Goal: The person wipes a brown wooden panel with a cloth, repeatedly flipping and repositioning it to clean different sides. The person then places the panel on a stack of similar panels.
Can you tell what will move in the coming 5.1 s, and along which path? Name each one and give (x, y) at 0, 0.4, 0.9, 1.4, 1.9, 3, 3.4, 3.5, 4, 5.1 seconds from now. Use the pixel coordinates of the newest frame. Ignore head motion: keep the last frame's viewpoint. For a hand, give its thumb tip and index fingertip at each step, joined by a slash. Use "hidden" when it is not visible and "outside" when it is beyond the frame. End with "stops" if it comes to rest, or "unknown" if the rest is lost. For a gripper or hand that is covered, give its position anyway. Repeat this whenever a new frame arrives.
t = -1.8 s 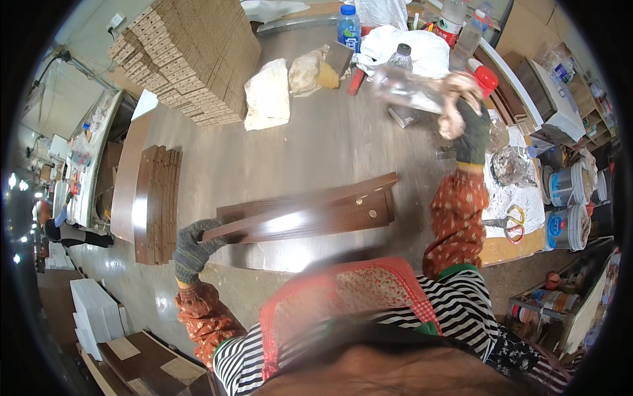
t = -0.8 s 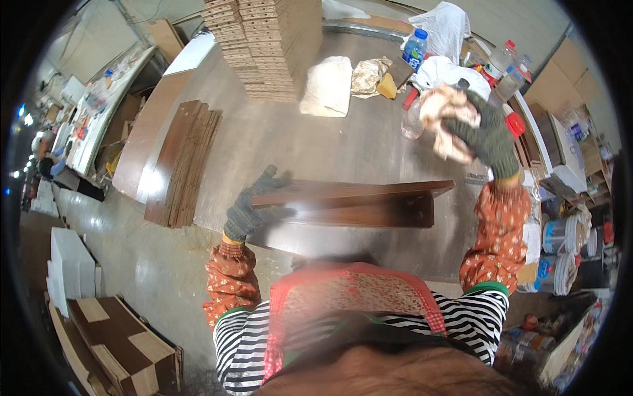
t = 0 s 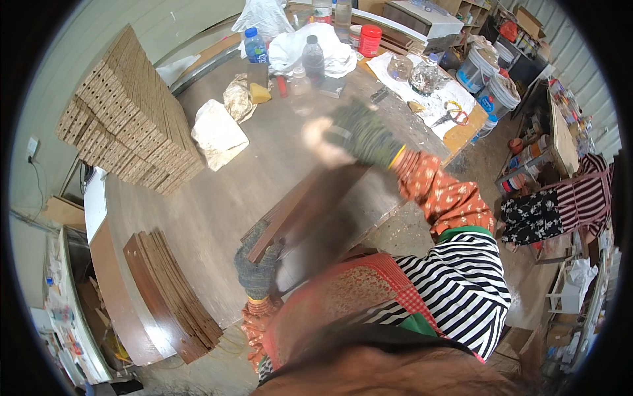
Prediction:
brown wooden panel: (295, 203) (304, 174) (299, 176) (290, 191) (299, 196) (314, 172) (309, 177) (305, 188) (307, 189) (293, 205)
stained cream cloth: (324, 141) (288, 187) (378, 98) (342, 113) (318, 155) (258, 247) (244, 243) (235, 248) (222, 252) (230, 307)
left hand: (275, 245)/(267, 234) (273, 246)/(263, 234) (261, 245)/(248, 238) (260, 248)/(252, 242) (278, 245)/(267, 237) (265, 258)/(237, 232) (245, 265)/(217, 258) (245, 264)/(214, 262) (221, 256)/(207, 262) (227, 317)/(219, 322)
right hand: (325, 144)/(319, 135) (285, 168)/(303, 158) (372, 99)/(368, 82) (356, 108)/(352, 96) (330, 150)/(322, 140) (269, 257)/(231, 211) (326, 165)/(316, 149) (326, 176)/(316, 160) (326, 181)/(322, 172) (309, 177)/(308, 165)

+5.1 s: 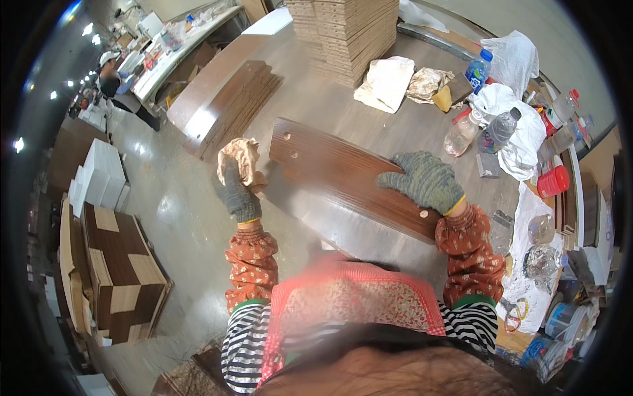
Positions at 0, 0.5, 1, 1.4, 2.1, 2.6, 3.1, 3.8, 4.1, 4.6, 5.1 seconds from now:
brown wooden panel: (351, 176) (361, 187) (357, 181) (350, 178) (343, 174) (375, 179) (350, 178) (356, 189) (345, 179) (376, 185) (366, 189)
stained cream cloth: (240, 161) (370, 168) (248, 137) (263, 140) (405, 145) (308, 149) (450, 182) (460, 192) (406, 178) (369, 168) (437, 191)
left hand: (230, 161)/(225, 157) (364, 175)/(352, 149) (261, 132)/(255, 125) (260, 132)/(254, 132) (301, 156)/(300, 142) (290, 157)/(299, 151) (288, 161)/(300, 142) (286, 166)/(303, 151) (286, 158)/(304, 142) (307, 158)/(317, 144) (304, 154)/(315, 142)
right hand: (382, 178)/(396, 174) (372, 216)/(384, 160) (368, 218)/(383, 158) (370, 222)/(384, 161) (392, 169)/(415, 147) (307, 158)/(326, 138) (449, 191)/(470, 184) (449, 206)/(482, 198) (401, 188)/(423, 166) (346, 187)/(358, 161) (405, 183)/(425, 165)

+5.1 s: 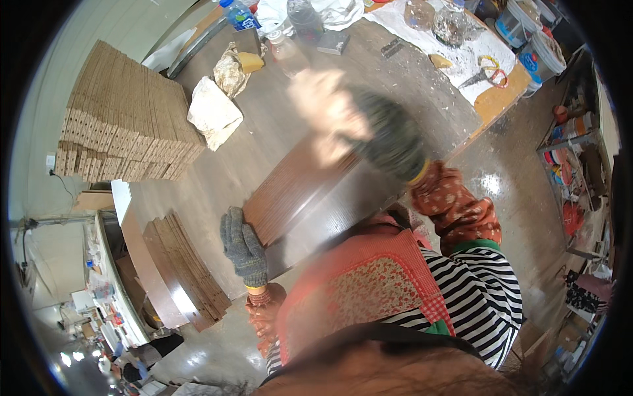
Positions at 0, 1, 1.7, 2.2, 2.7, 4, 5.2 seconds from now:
brown wooden panel: (300, 183) (317, 156) (294, 189) (290, 194) (293, 188) (313, 165) (313, 168)
stained cream cloth: (328, 112) (248, 197) (231, 246) (200, 257) (228, 280) (377, 93) (374, 92)
small yellow sandpaper piece: (440, 61) (440, 61) (440, 61) (440, 61) (440, 61) (440, 61) (399, 96)
left hand: (245, 227)/(237, 211) (296, 212)/(257, 203) (246, 240)/(234, 245) (212, 251)/(199, 256) (233, 272)/(218, 279) (296, 219)/(281, 179) (290, 230)/(286, 186)
right hand: (307, 143)/(296, 115) (282, 198)/(257, 187) (317, 136)/(310, 123) (318, 135)/(308, 121) (318, 132)/(307, 111) (381, 101)/(392, 85) (394, 111)/(383, 83)

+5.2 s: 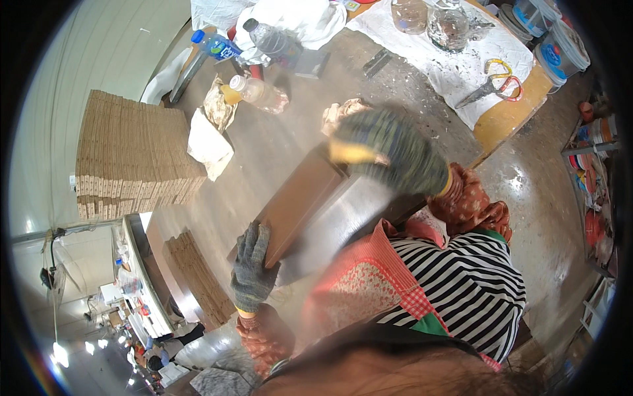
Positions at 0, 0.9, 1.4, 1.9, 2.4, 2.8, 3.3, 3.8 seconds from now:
brown wooden panel: (294, 206) (291, 214) (285, 233) (277, 242) (226, 243) (201, 298) (192, 289) (191, 283)
small yellow sandpaper piece: (353, 153) (350, 146) (337, 132) (346, 124) (299, 158) (281, 178) (287, 196) (289, 193)
left hand: (275, 260)/(266, 227) (293, 253)/(269, 221) (285, 240)/(270, 226) (287, 244)/(277, 231) (260, 286)/(224, 271) (212, 312)/(205, 299) (188, 295)/(184, 286) (199, 284)/(178, 276)
right hand: (356, 162)/(341, 133) (356, 155)/(343, 133) (346, 140)/(334, 117) (350, 129)/(344, 102) (309, 159)/(297, 133) (293, 177)/(281, 155) (298, 200)/(290, 175) (301, 197)/(293, 171)

